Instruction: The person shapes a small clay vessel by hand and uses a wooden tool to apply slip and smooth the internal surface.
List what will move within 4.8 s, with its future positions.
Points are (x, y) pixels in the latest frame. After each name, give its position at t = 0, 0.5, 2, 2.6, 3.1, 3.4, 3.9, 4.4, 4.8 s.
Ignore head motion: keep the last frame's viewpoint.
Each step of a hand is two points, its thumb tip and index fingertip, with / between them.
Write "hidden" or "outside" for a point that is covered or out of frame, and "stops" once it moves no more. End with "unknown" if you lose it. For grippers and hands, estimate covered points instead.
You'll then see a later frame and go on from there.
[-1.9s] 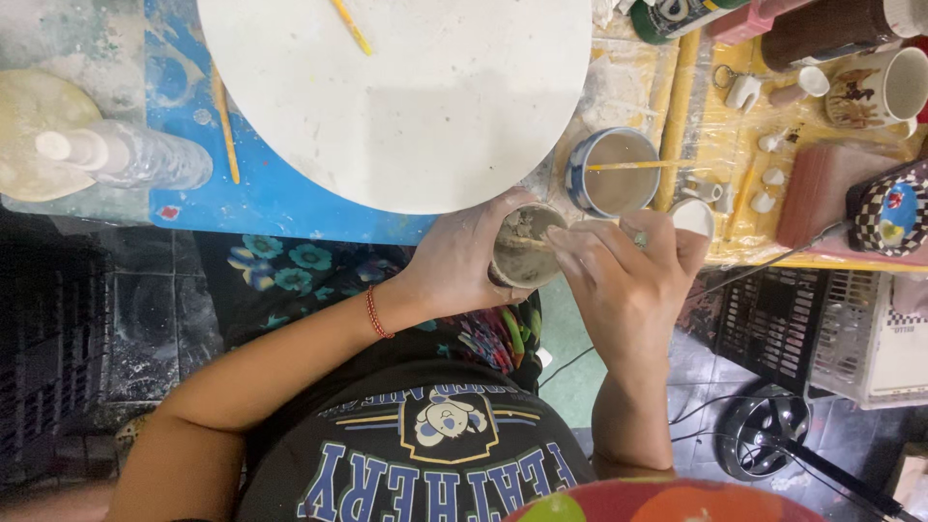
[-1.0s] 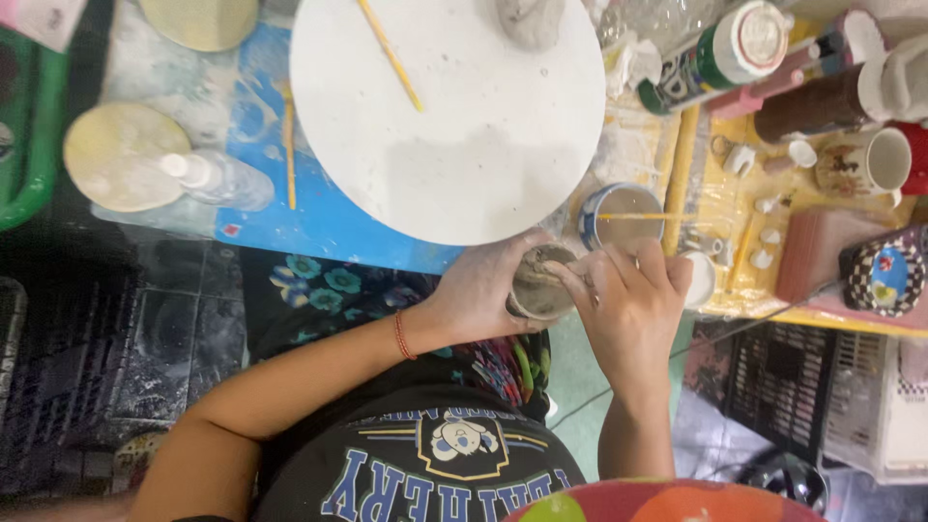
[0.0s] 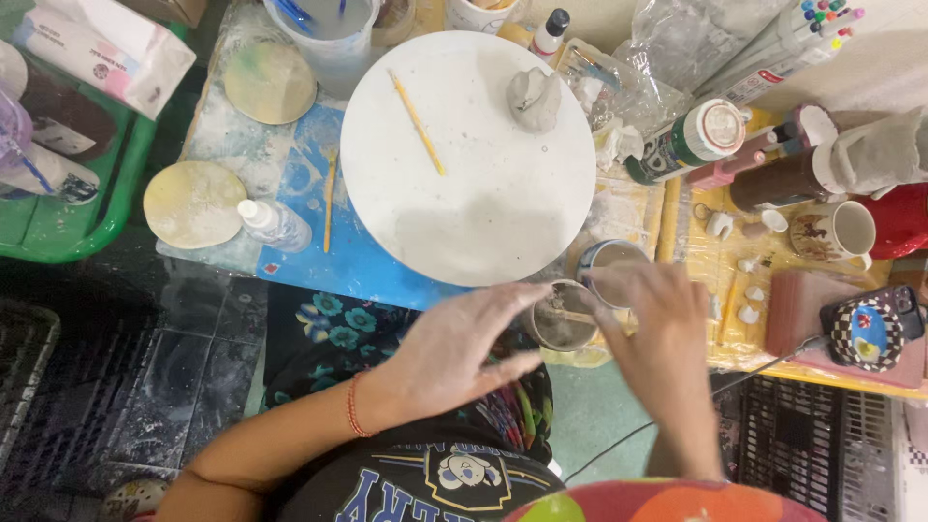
gray lump of clay: (534, 99) (534, 99) (553, 178) (526, 236) (538, 240) (545, 243) (525, 235) (544, 260) (579, 245)
left hand: (539, 366)/(540, 288) (526, 298)/(535, 238) (529, 176)/(532, 153) (534, 192)/(540, 197) (529, 178)/(544, 199) (514, 179)/(557, 205) (540, 217)/(552, 169) (552, 219)/(509, 255) (562, 238)/(556, 210)
right hand: (583, 299)/(595, 278) (555, 151)/(567, 141) (537, 217)/(573, 130) (516, 233)/(531, 219) (504, 232)/(539, 218) (548, 231)/(623, 145) (608, 281)/(628, 204) (661, 255)/(616, 197) (634, 195)/(640, 102)

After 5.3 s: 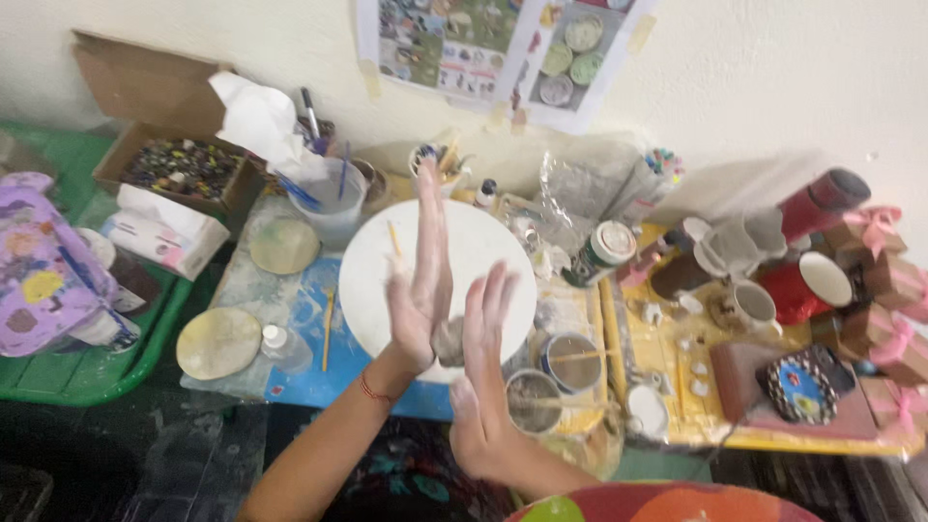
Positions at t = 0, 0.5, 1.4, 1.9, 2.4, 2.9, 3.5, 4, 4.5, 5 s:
gray lump of clay: (451, 342) (503, 331) (430, 339) (485, 324) (479, 323) (473, 323) (467, 308) (445, 325) (444, 359) (449, 371)
left hand: (377, 258)/(431, 181) (450, 349)/(498, 257) (374, 261)/(435, 197) (447, 346)/(471, 268) (398, 278)/(417, 211) (362, 332)/(370, 261) (386, 326)/(413, 281) (389, 329)/(411, 286) (405, 324)/(425, 275) (406, 361)/(413, 283)
right hand: (457, 372)/(483, 275) (567, 251)/(587, 169) (441, 327)/(474, 251) (516, 262)/(514, 215) (452, 340)/(455, 270) (515, 286)/(484, 343) (481, 273)/(470, 305) (432, 336)/(436, 311) (435, 376)/(445, 303) (447, 382)/(447, 346)

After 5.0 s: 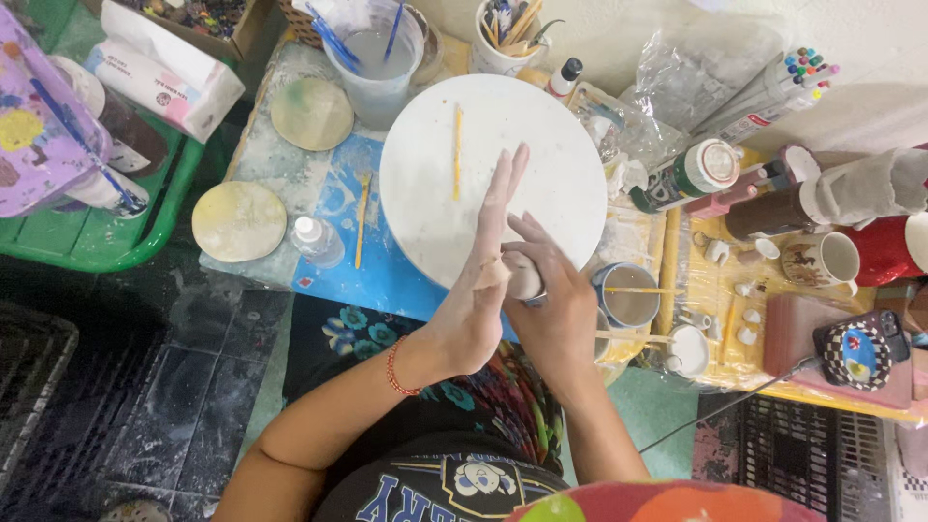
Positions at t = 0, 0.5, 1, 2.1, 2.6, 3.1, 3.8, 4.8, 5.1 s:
gray lump of clay: (521, 276) (533, 267) (551, 246) (521, 236) (499, 271) (541, 291) hidden (789, 90) (882, 95)
clear plastic clay bag: (689, 80) (689, 80) (689, 80) (689, 80) (689, 80) (689, 80) (689, 80) (689, 80) (728, 78)
left hand: (493, 268)/(499, 158) (440, 199)/(468, 152) (464, 202)/(489, 170) (458, 202)/(489, 175) (468, 196)/(497, 150) (458, 279)/(513, 175) (503, 267)/(537, 152) (754, 27)/(758, 39) (697, 65)/(723, 28)
right hand: (503, 280)/(514, 242) (531, 242)/(519, 256) (609, 230)/(566, 250) (538, 194)/(523, 189) (598, 201)/(560, 148) (546, 237)/(653, 172) (504, 246)/(596, 161) (793, 74)/(802, 66) (875, 108)/(909, 73)

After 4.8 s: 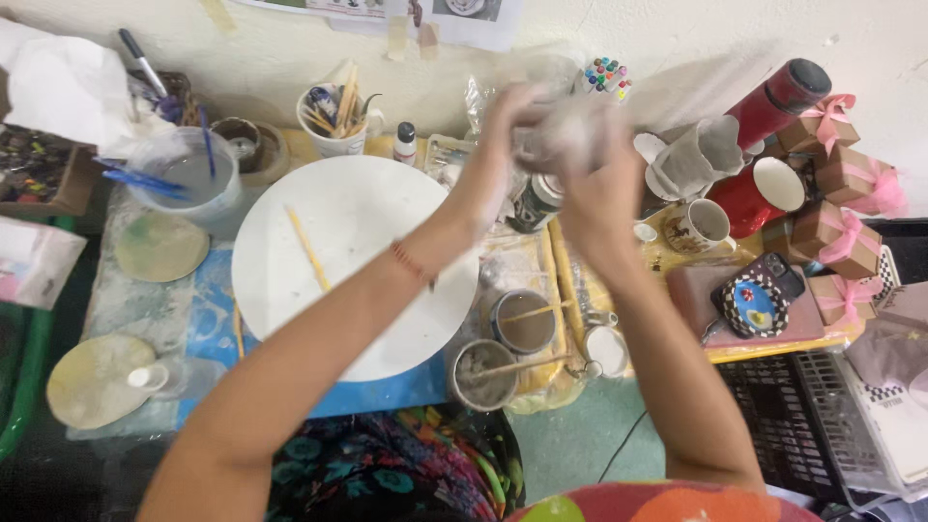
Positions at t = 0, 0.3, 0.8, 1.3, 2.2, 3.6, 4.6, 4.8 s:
gray lump of clay: (563, 133) (648, 107) (638, 41) (541, 68) (533, 104) hidden hidden hidden
small pale piece of clay: hidden hidden hidden hidden hidden (612, 70) (637, 94) (631, 103)
clear plastic clay bag: (493, 94) (545, 117) (544, 118) (537, 134) (540, 131) (556, 111) (565, 128) (558, 125)
left hand: (516, 93)/(538, 91) (516, 114)/(524, 80) (515, 105)/(522, 90) (505, 155)/(533, 130) (516, 120)/(520, 81) (532, 117)/(528, 101) (542, 119)/(562, 110) (557, 95)/(561, 85)
right hand: (556, 123)/(565, 111) (647, 119)/(659, 86) (631, 73)/(656, 28) (556, 92)/(562, 55) (545, 118)/(551, 89) (620, 68)/(626, 60) (658, 81)/(654, 73) (644, 94)/(635, 78)

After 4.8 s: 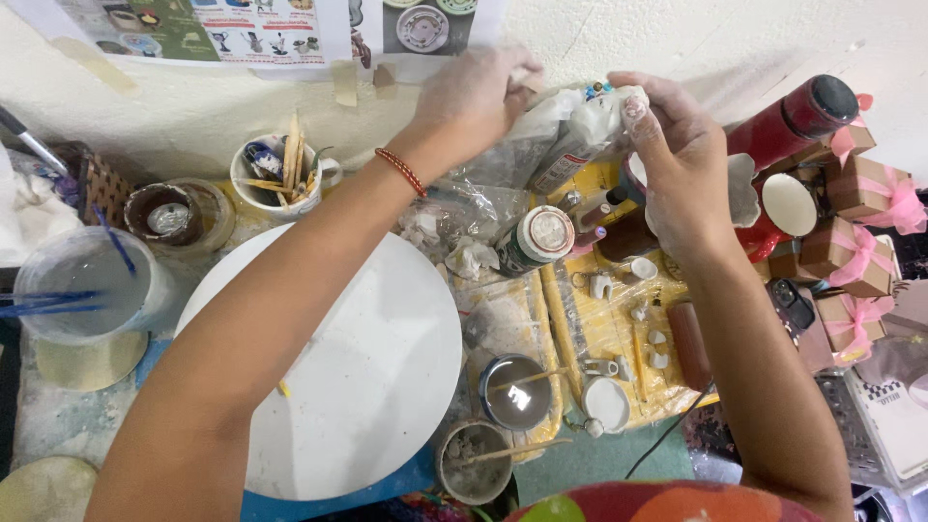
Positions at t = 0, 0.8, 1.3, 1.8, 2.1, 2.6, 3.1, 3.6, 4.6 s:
flat wooden spatula tool: (515, 451) (515, 451) (515, 451) (515, 451) (515, 451) (515, 451) (545, 490) outside (600, 514)
small pale piece of clay: (615, 116) (610, 152) (580, 193) (494, 403) (446, 503) (408, 497) outside outside (321, 504)
clear plastic clay bag: (528, 136) (527, 140) (472, 169) (472, 169) (472, 169) hidden hidden hidden hidden
left hand: (523, 98)/(527, 82) (494, 133)/(519, 109) (572, 138)/(575, 158) (486, 414)/(476, 422) (423, 514)/(435, 504) outside/(380, 509) outside outside outside/(300, 508)
right hand: (631, 105)/(617, 82) (647, 139)/(625, 124) (605, 186)/(606, 177) (506, 437)/(502, 427) outside/(450, 504) outside (561, 517)/(561, 504) outside outside

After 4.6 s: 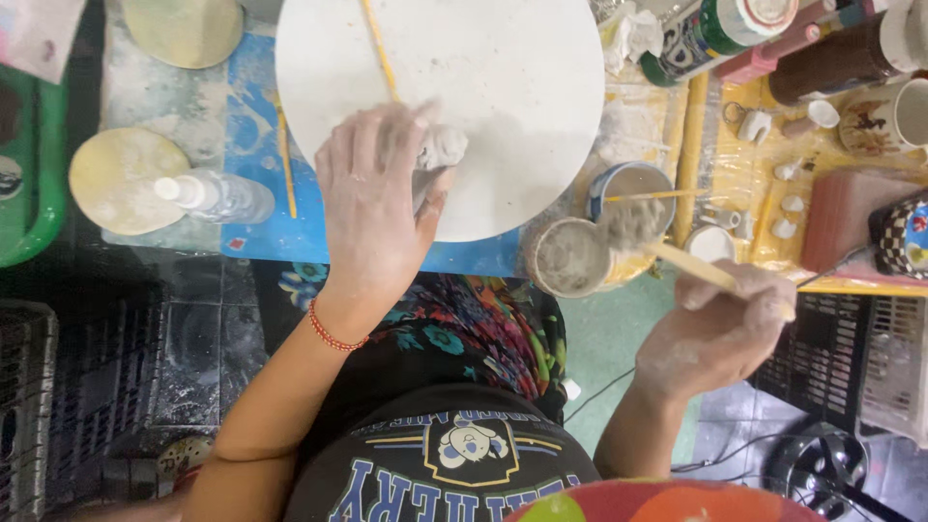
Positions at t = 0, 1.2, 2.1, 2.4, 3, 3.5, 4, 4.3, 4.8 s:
small ceramic cup of clay slip: (567, 257) (563, 272) (550, 299) (542, 282) (549, 291) (551, 294) (547, 295) (549, 303) (544, 335)
flat wooden spatula tool: (696, 267) (617, 284) (610, 341) (583, 351) (602, 345) (606, 344) (584, 345) (589, 347) (590, 335)
small pale piece of clay: (438, 148) (458, 173) stops
left hand: (444, 183)/(437, 116) (557, 315)/(565, 224) (545, 340)/(561, 282) (571, 323)/(532, 269) (567, 337)/(534, 254) (570, 341)/(545, 253) (571, 350)/(541, 245) (562, 364)/(551, 252) (541, 401)/(571, 284)
right hand: (778, 310)/(733, 295) (670, 283)/(640, 278) (643, 354)/(619, 335) (632, 363)/(605, 343) (640, 346)/(620, 331) (634, 369)/(623, 345) (593, 362)/(590, 337) (573, 366)/(581, 353) (617, 361)/(609, 328)

